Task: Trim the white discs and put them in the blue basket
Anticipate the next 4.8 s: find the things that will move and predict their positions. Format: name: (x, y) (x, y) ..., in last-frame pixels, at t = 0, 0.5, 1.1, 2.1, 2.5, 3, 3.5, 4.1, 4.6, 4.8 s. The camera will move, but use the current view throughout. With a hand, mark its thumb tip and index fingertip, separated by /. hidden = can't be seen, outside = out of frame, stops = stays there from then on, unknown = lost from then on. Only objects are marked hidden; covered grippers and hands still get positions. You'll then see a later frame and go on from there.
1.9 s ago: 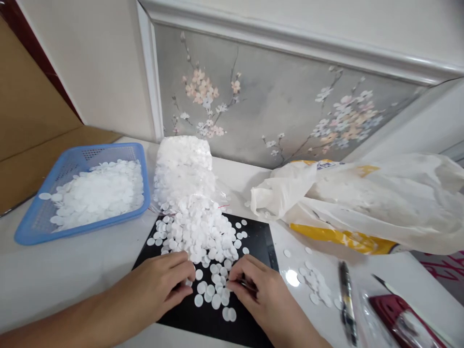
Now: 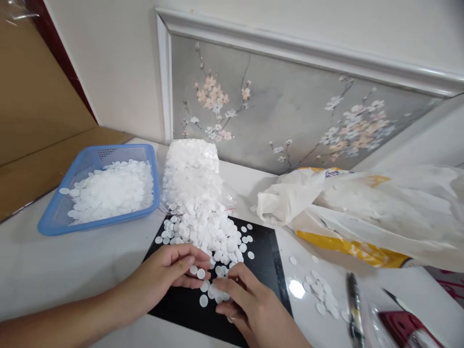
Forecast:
small metal snips: (242, 291) (229, 291) (235, 305) (234, 307) (234, 308) (351, 284) hidden hidden (267, 276) (283, 277)
left hand: (205, 253)/(209, 263) (210, 276)/(211, 270) (222, 283)/(228, 264) (221, 292)/(219, 250) (217, 318)/(223, 259) (209, 268)/(211, 261) (204, 277)/(205, 276) (207, 291)/(217, 295) (256, 283)/(250, 270) (252, 276)/(247, 264)
right hand: (229, 305)/(210, 292) (232, 293)/(220, 298) (211, 293)/(210, 295) (215, 299)/(206, 309) (215, 293)/(206, 298) (332, 276)/(330, 273) (237, 293)/(226, 304) (242, 293)/(230, 301) (269, 261)/(257, 276) (269, 265)/(261, 275)

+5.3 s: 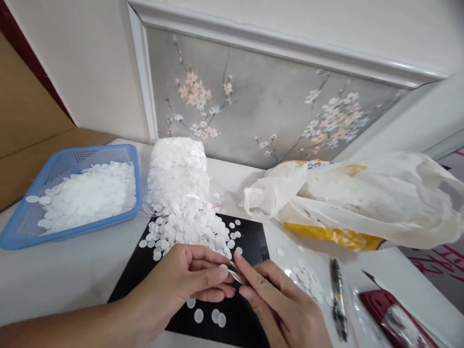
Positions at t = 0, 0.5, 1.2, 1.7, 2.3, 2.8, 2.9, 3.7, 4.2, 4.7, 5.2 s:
small metal snips: (238, 276) (237, 280) (237, 279) (236, 286) (276, 242) (332, 258) (336, 259) (261, 315) (246, 319) (297, 281) (271, 260)
small white disc: (223, 269) (228, 276) (228, 278) (228, 283) (224, 284) hidden hidden hidden hidden hidden hidden
small white disc: hidden hidden hidden hidden hidden hidden hidden (219, 314) (215, 316) (264, 283) (248, 266)
left hand: (233, 267)/(231, 263) (238, 280)/(238, 284) (239, 282)/(237, 288) (239, 285)/(233, 290) (235, 282)/(232, 283) (183, 313)/(187, 308) (179, 308)/(188, 302) (199, 328)/(232, 282) (214, 321)/(230, 281) (254, 282)/(263, 295) (256, 261)/(251, 262)
right hand: (250, 290)/(235, 255) (249, 292)/(230, 261) (249, 294)/(230, 263) (250, 298)/(230, 268) (286, 252)/(268, 226) (312, 250)/(315, 265) (316, 250)/(313, 257) (236, 305)/(238, 314) (228, 310)/(223, 318) (270, 266)/(264, 281) (275, 266)/(263, 230)

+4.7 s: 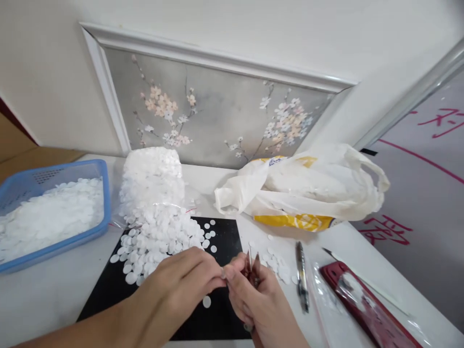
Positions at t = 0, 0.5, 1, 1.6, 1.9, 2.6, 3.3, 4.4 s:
small metal snips: (253, 270) (231, 255) (220, 269) (219, 271) (220, 272) (263, 242) (245, 278) (224, 311)
small white disc: (224, 277) (211, 265) (210, 264) (211, 269) (212, 268) hidden hidden hidden
left hand: (216, 278)/(224, 289) (216, 258)/(217, 261) (215, 260)/(217, 267) (217, 262)/(216, 269) (217, 265)/(216, 272) (192, 235)/(195, 240) (167, 327)/(193, 291) (161, 343)/(184, 277)
right hand: (226, 260)/(230, 277) (235, 260)/(224, 229) (231, 276)/(215, 248) (229, 279)/(213, 251) (230, 280)/(212, 252) (257, 242)/(255, 228) (229, 266)/(220, 275) (220, 310)/(213, 316)

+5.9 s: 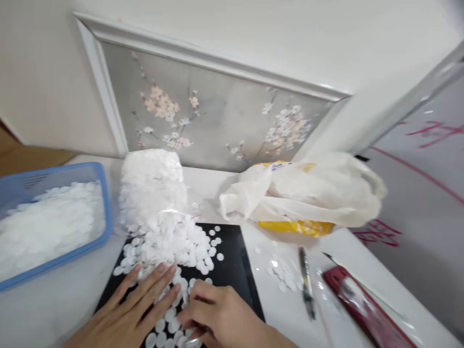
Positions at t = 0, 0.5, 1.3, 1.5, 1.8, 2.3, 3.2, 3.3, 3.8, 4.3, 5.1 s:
small metal snips: hidden (224, 298) (214, 323) (214, 319) (211, 308) (207, 309) (169, 304) (173, 306) (188, 339) (191, 343) (229, 289)
right hand: (194, 320)/(179, 322) (206, 284)/(194, 289) (200, 314)/(190, 324) (201, 314)/(199, 325) (206, 303)/(185, 297) (208, 304)/(189, 310) (160, 311)/(158, 312) (163, 310)/(161, 316) (181, 338)/outside (161, 342)/outside (216, 289)/(215, 298)

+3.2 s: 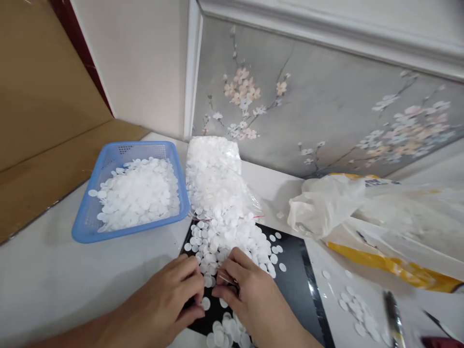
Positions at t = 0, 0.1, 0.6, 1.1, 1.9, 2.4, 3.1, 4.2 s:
small metal snips: (231, 283) (238, 288) (255, 324) (269, 333) (298, 295) (325, 286) (320, 282) (309, 290)
left hand: (196, 303)/(196, 308) (191, 297)/(192, 307) (203, 322)/(210, 324) unknown
right hand: (221, 285)/(222, 287) (226, 286)/(227, 292) (245, 319)/(241, 331) (239, 319)/(250, 341) (281, 288)/(281, 297) (303, 281)/(307, 288) (306, 276)/(300, 276) (289, 276)/(278, 275)

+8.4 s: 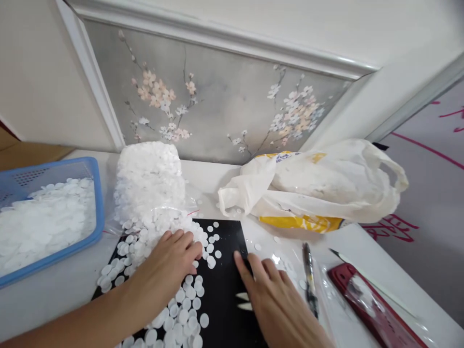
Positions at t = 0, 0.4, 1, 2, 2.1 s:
small metal snips: (246, 302) (243, 300) (246, 274) (220, 288) (220, 288)
small white disc: (195, 264) (193, 267) (207, 273) (209, 282) (210, 283)
left hand: (192, 261)/(194, 263) (193, 259)/(191, 269) (215, 269)/(211, 274) (217, 278)/(216, 282) (218, 280)/(218, 285)
right hand: (259, 293)/(232, 263) (267, 286)/(233, 252) (243, 278)/(232, 246) (232, 297)/(212, 266) (232, 297)/(212, 265)

